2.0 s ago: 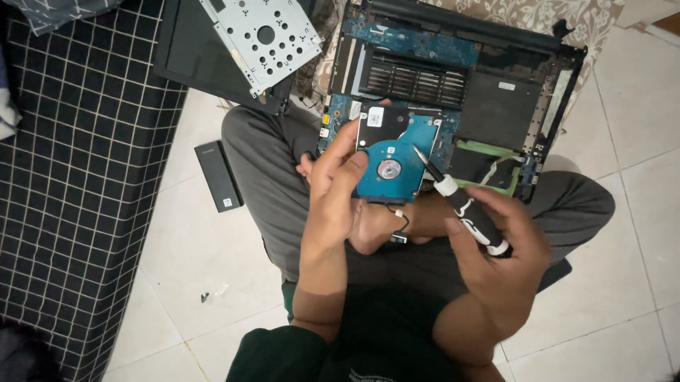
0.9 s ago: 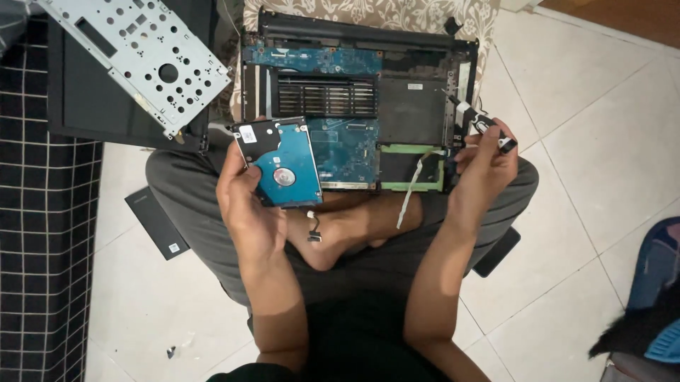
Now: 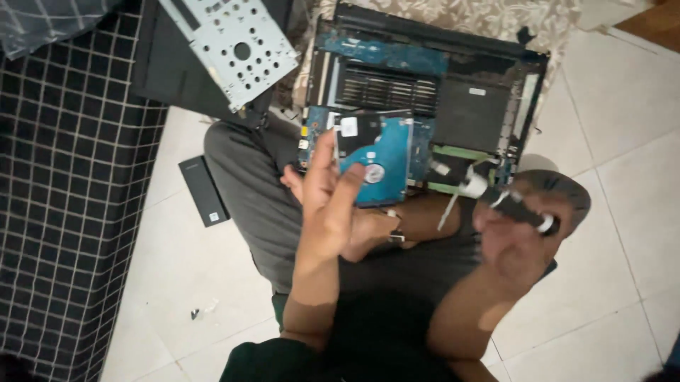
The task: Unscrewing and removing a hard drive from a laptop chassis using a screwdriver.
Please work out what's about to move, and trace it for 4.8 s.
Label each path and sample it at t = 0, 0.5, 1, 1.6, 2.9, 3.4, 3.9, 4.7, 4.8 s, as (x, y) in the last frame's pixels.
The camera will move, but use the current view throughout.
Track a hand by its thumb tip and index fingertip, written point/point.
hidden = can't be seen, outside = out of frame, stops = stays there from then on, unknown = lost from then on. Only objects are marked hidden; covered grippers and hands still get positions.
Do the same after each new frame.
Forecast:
blue and silver laptop hard drive: (374, 157) (392, 169) (392, 171) (388, 172) (383, 173) (380, 180) (389, 179) (382, 182) (382, 182)
black and white screwdriver: (499, 199) (458, 212) (450, 208) (447, 207) (471, 226) (469, 233) (467, 234) (455, 238) (455, 238)
left hand: (356, 168)/(335, 132) (370, 184)/(349, 141) (372, 190)/(347, 144) (377, 181)/(358, 145) (373, 179)/(369, 134) (373, 183)/(365, 180) (376, 193)/(356, 152) (376, 194)/(371, 157) (373, 194)/(369, 156)
right hand: (524, 225)/(535, 209) (474, 232)/(486, 228) (460, 228)/(471, 229) (459, 227)/(467, 227) (481, 251)/(495, 245) (482, 257)/(495, 251) (476, 264)/(489, 254) (469, 267)/(480, 255) (468, 267)/(479, 256)

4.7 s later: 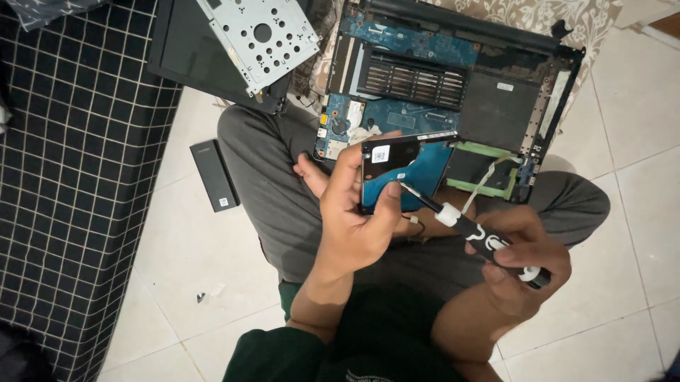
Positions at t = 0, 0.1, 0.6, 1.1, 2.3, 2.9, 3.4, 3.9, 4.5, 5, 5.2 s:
blue and silver laptop hard drive: (405, 173) (405, 173) (399, 171) (396, 166) (382, 150) (386, 143) (387, 140) (387, 139) (389, 137) (385, 135) (383, 134)
black and white screwdriver: (475, 235) (475, 235) (468, 236) (467, 238) (444, 218) (439, 208) (440, 207) (439, 205) (443, 193) (433, 203) (435, 203)
left hand: (398, 185)/(395, 147) (396, 185)/(393, 146) (390, 186)/(390, 148) (395, 186)/(392, 155) (371, 169)/(372, 146) (374, 166)/(377, 141) (374, 162)/(381, 138) (372, 162)/(380, 136) (375, 156)/(382, 131) stops
right hand: (487, 265)/(501, 254) (486, 265)/(500, 255) (479, 263)/(493, 254) (480, 263)/(491, 248) (437, 243)/(494, 229) (444, 232)/(470, 212) (444, 231)/(470, 210) (441, 230)/(468, 209) (454, 216)/(475, 193) (454, 222)/(450, 204) (430, 230)/(470, 204)

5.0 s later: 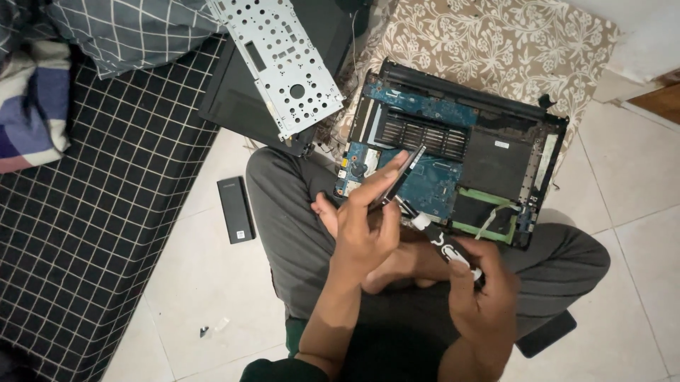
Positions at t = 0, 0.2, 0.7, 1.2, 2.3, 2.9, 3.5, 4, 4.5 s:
blue and silver laptop hard drive: (401, 177) (399, 176) (406, 174) (412, 169) (420, 170) (396, 183) (391, 190) (394, 182) (394, 179)
black and white screwdriver: (440, 241) (441, 242) (447, 235) (448, 232) (440, 239) (441, 243) (440, 251) (435, 249) (427, 248)
left hand: (389, 196)/(397, 175) (390, 195)/(395, 172) (400, 192)/(402, 166) (404, 186)/(408, 157) (412, 184)/(421, 161) (398, 192)/(387, 159) (391, 201)/(381, 165) (390, 199)/(392, 167) (390, 194)/(400, 168)
right hand: (458, 258)/(455, 243) (437, 266)/(473, 243) (445, 259)/(480, 235) (447, 253)/(476, 238) (432, 253)/(445, 233) (437, 260)/(451, 236) (441, 265)/(454, 246) (436, 268)/(440, 253) (429, 259)/(433, 240)

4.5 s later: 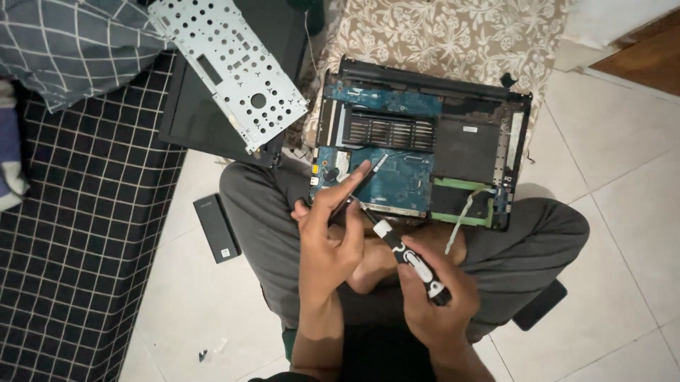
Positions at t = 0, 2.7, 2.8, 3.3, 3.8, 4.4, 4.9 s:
blue and silver laptop hard drive: (357, 189) (433, 178) (431, 178) (408, 183) (378, 196) (378, 206) (379, 207)
black and white screwdriver: (402, 251) (474, 140) (474, 137) (465, 192) (448, 177) (433, 184) (432, 185)
right hand: (405, 262)/(407, 242) (466, 186)/(458, 171) (467, 187)/(457, 172) (439, 216)/(425, 206) (428, 206)/(424, 187) (418, 215)/(423, 194) (420, 217)/(425, 192)

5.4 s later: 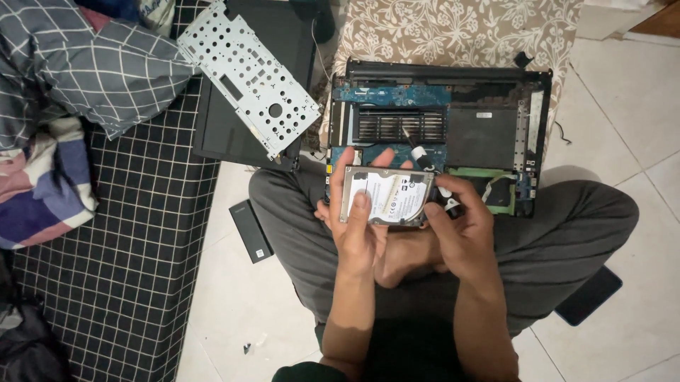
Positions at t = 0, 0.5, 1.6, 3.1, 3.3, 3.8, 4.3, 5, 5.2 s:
blue and silver laptop hard drive: (386, 196) (381, 198) (278, 199) (371, 205) (360, 185) (385, 199) (372, 195) (352, 191) (352, 190)
black and white screwdriver: (430, 171) (426, 173) (490, 153) (483, 153) stops
crumpled white tissue: (362, 178) (362, 178) (362, 178) (357, 167) (352, 195) (379, 157) (374, 162) (359, 217) (360, 218)
left hand: (364, 195)/(349, 151) (353, 194)/(341, 148) (247, 195)/(257, 154) (343, 153)/(395, 145) (321, 169)/(375, 140) (350, 161)/(392, 144) (333, 172)/(384, 144) (297, 183)/(346, 146) (298, 184)/(347, 147)
right hand: (429, 205)/(434, 181) (423, 210)/(434, 180) (504, 169)/(499, 143) (377, 186)/(360, 175) (364, 211)/(349, 203) (386, 190)/(371, 176) (389, 199)/(369, 179) (371, 255)/(351, 232) (372, 257)/(352, 230)

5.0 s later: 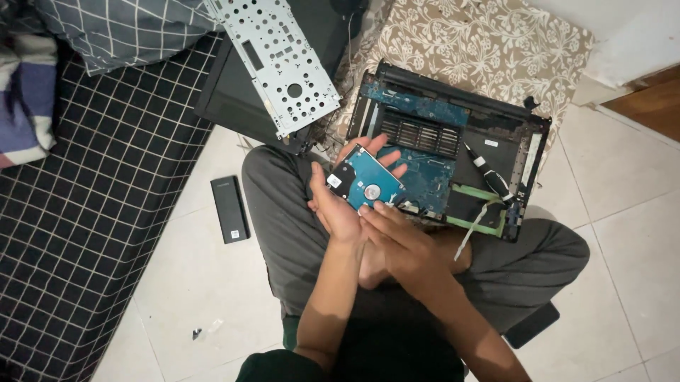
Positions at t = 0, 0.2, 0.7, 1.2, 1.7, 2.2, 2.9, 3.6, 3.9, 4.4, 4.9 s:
blue and silver laptop hard drive: (364, 184) (365, 183) (368, 188) (371, 189) (372, 189) (381, 192) (374, 183) (376, 183) (374, 176) (374, 185) (379, 187)
crumpled white tissue: (369, 210) (370, 210) (392, 203) (393, 195) (391, 202) (404, 196) (384, 193) (381, 187) (383, 184) (381, 197) (388, 187)
left hand: (313, 164)/(367, 140) (314, 165)/(368, 140) (319, 169)/(372, 146) (326, 170)/(379, 145) (327, 170)/(377, 146) (341, 171)/(388, 149) (341, 166)/(381, 146) (346, 165)/(383, 146) (346, 158)/(376, 140) (341, 169)/(378, 145) (350, 169)/(385, 148)
right hand: (376, 248)/(358, 223) (377, 251)/(361, 221) (390, 216)/(387, 187) (393, 210)/(397, 181) (394, 211)/(389, 191) (405, 202)/(399, 197) (375, 213)/(380, 198) (386, 198)/(377, 187) (380, 198)/(373, 189) (377, 209)/(377, 192) (385, 203)/(381, 196)

